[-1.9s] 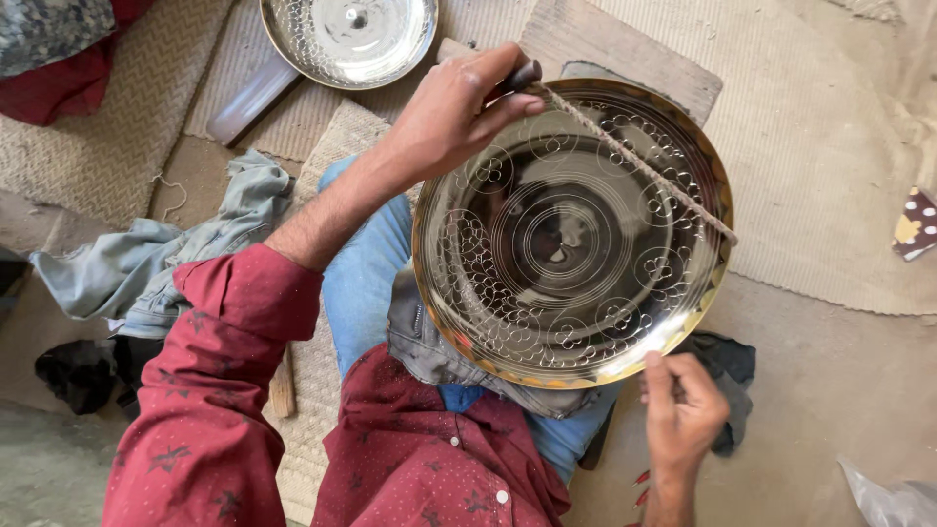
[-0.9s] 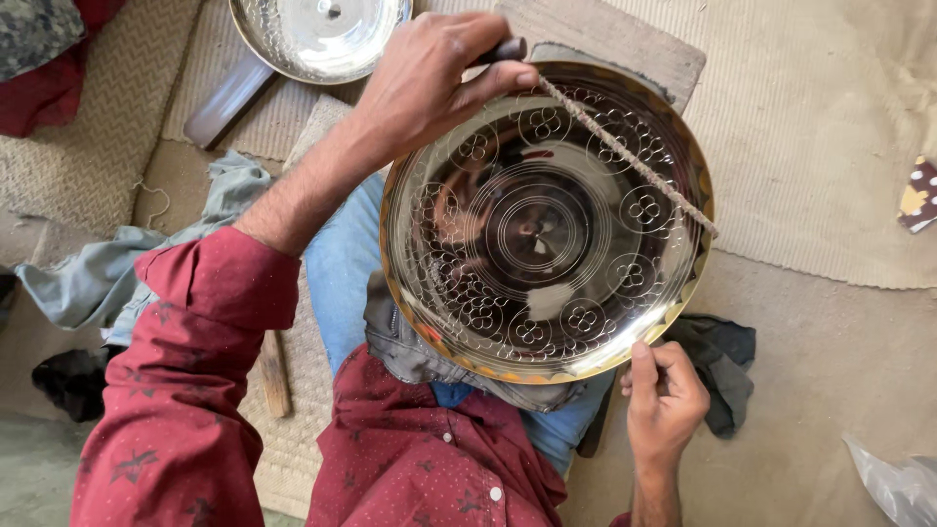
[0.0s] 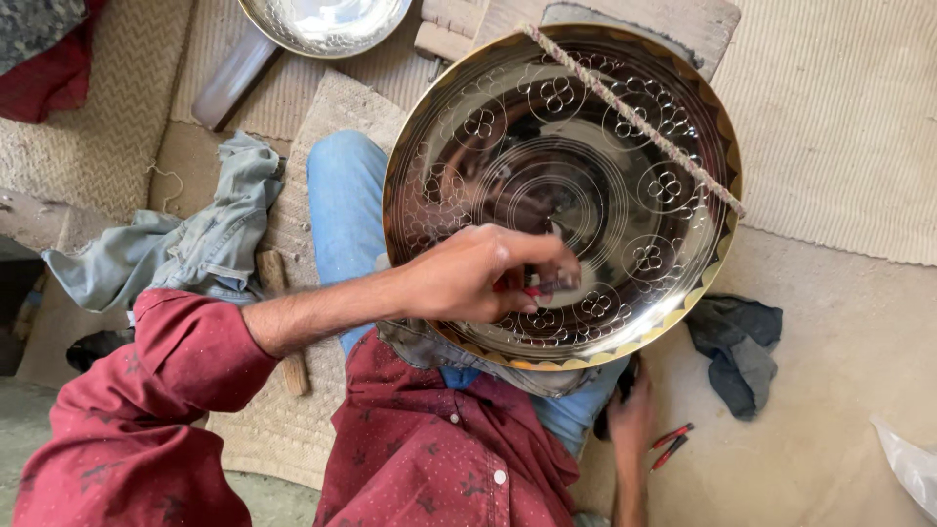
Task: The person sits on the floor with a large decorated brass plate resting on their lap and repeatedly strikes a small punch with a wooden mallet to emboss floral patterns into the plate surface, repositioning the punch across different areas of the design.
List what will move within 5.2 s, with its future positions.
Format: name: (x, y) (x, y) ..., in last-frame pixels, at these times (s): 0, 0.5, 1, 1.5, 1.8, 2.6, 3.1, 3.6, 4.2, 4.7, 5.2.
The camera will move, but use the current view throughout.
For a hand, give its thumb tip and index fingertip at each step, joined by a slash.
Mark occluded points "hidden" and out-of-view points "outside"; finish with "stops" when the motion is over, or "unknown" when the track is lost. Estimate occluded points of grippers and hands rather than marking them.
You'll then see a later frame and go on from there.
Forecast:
small metal punch with red band: (546, 284) (561, 312) (563, 342) (562, 342) (559, 331) (514, 251) (496, 258) (495, 261) (508, 269) (544, 288) (556, 349)
dark wooden mallet: (615, 401) (771, 468) (715, 455) (616, 398) (662, 415) (674, 365) (670, 283) (726, 225) (623, 283) (665, 328) (633, 421)
left hand: (532, 312)/(573, 264) (536, 333)/(595, 303) (529, 349)/(599, 339) (528, 351)/(600, 343) (522, 347)/(592, 329) (515, 278)/(527, 235) (498, 284)/(494, 235) (502, 288)/(490, 240) (506, 292)/(506, 239) (522, 310)/(558, 267) (524, 351)/(587, 343)
right hand: (619, 373)/(647, 336) (676, 462)/(738, 424) (615, 454)/(648, 446) (600, 427)/(657, 421) (598, 432)/(663, 412) (621, 409)/(696, 361) (701, 345)/(729, 283) (700, 324)/(763, 228) (687, 343)/(686, 240) (678, 406)/(695, 316) (600, 444)/(659, 411)

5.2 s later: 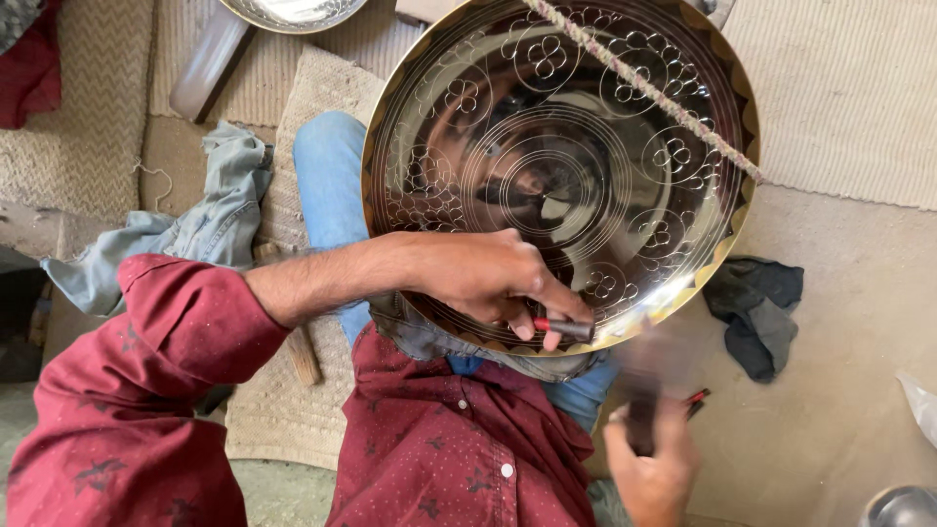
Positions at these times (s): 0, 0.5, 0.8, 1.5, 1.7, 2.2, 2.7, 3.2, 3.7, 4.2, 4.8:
small metal punch with red band: (565, 328) (574, 338) (573, 320) (526, 258) (504, 249) (533, 261) (577, 313) (564, 355) (578, 348) (579, 309) (534, 251)
dark wooden mallet: (649, 392) (760, 468) (690, 389) (637, 295) (649, 264) (644, 286) (682, 362) (649, 424) (721, 457) (696, 371) (671, 257)
left hand: (532, 332)/(597, 320) (532, 332)/(608, 340) (534, 323)/(606, 316) (515, 278)/(534, 228) (511, 275)/(499, 225) (525, 281)/(543, 234) (547, 325)/(610, 307) (515, 328)/(592, 361) (541, 341)/(610, 361) (552, 318)/(608, 299) (510, 275)/(539, 226)
right hand: (615, 417)/(675, 383) (644, 430)/(735, 437) (626, 410)/(666, 390) (685, 352)/(703, 270) (711, 330)/(712, 249) (695, 343)/(709, 240) (637, 415)/(699, 361) (614, 424)/(659, 417) (617, 426)/(711, 433) (632, 404)/(693, 371) (706, 343)/(695, 245)

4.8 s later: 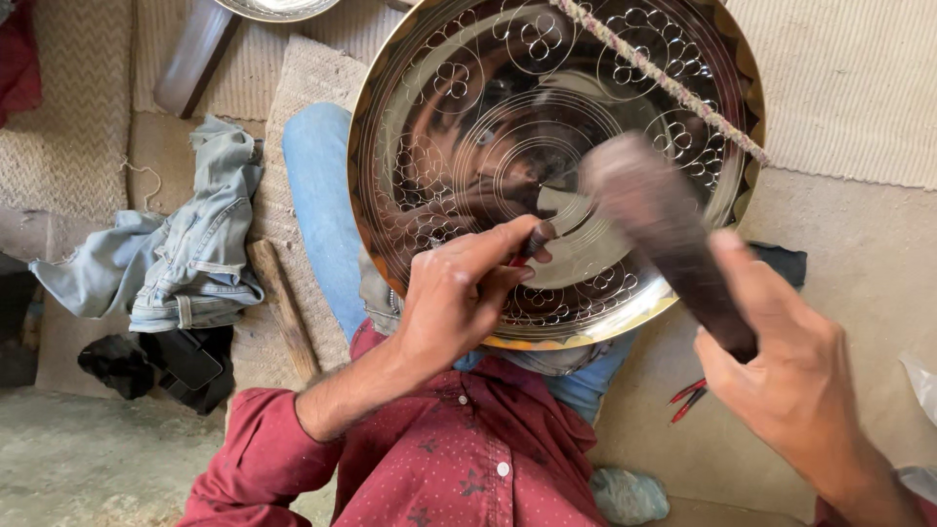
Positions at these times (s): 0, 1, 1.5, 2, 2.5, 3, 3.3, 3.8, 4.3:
small metal punch with red band: (531, 243) (553, 233) (588, 311) (584, 314) (551, 243) (561, 251) (528, 249) (506, 241) (504, 240)
dark wooden mallet: (672, 246) (668, 286) (702, 372) (706, 385) (738, 257) (835, 279) (634, 255) (624, 220) (635, 241)
left hand: (508, 268)/(536, 217) (538, 259)/(570, 225) (554, 306)/(619, 314) (546, 304)/(610, 312) (521, 257)/(561, 218) (524, 266)/(567, 226) (511, 260)/(544, 216) (513, 258)/(502, 223) (516, 257)/(497, 219)
right hand: (709, 333)/(697, 232) (698, 355)/(714, 270) (638, 393)/(718, 378) (634, 385)/(695, 370) (713, 329)/(806, 252) (733, 310)/(779, 287) (697, 312)/(705, 206) (724, 296)/(681, 186) (737, 315)/(678, 200)

